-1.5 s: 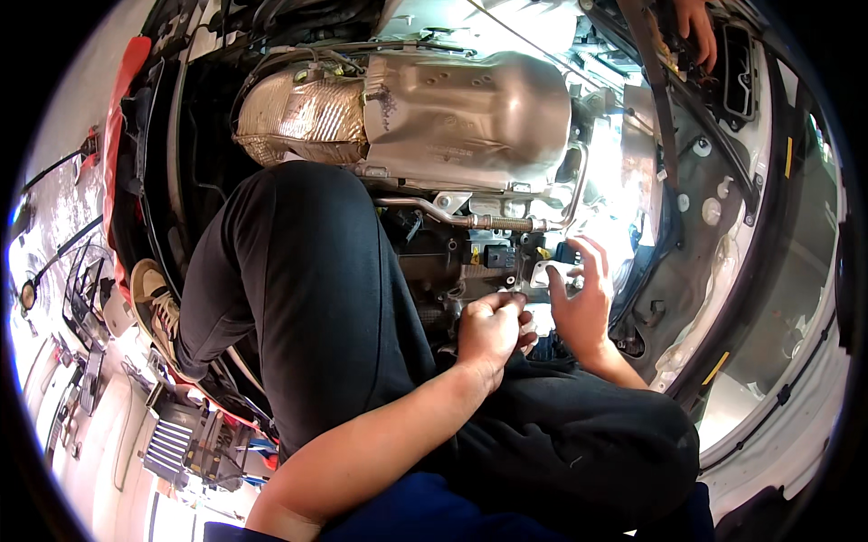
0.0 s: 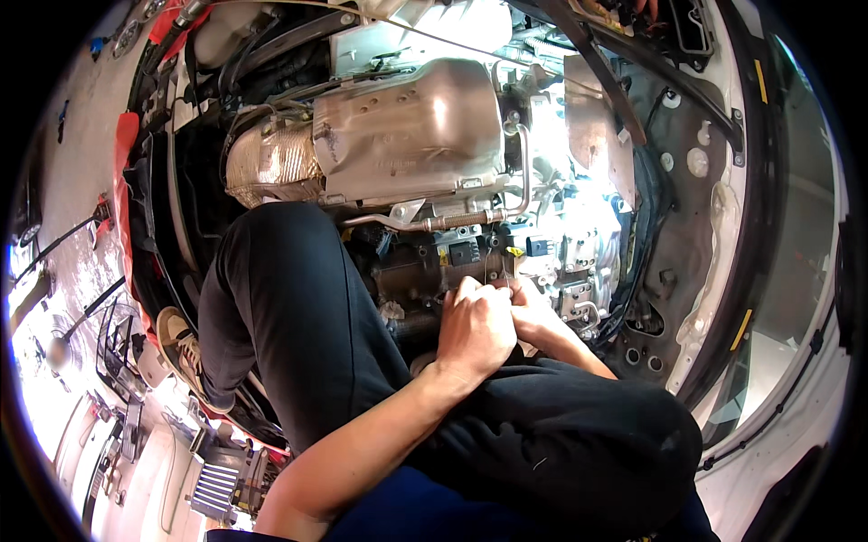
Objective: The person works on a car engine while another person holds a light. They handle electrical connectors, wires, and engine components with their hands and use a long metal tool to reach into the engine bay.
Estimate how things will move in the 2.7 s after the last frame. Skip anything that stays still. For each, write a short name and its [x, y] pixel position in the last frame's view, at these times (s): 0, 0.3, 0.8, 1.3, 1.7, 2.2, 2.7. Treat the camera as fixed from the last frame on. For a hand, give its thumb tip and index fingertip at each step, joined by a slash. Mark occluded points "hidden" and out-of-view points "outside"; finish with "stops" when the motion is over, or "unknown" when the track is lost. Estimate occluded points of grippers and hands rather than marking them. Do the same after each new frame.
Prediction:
thin bent metal fuel pipe: [496, 286] [506, 288] [509, 295] [531, 297] [503, 289] [509, 294] hidden
left hand: [504, 307]/[507, 299] [503, 304]/[512, 294] [483, 276]/[484, 285] [482, 259]/[494, 265] [505, 291]/[502, 271] [504, 275]/[518, 249] [496, 284]/[507, 261]
right hand: [489, 301]/[484, 293] [508, 279]/[501, 281] [509, 279]/[502, 293] [537, 261]/[525, 272] [537, 239]/[535, 253] [535, 234]/[525, 250] [510, 261]/[506, 254]

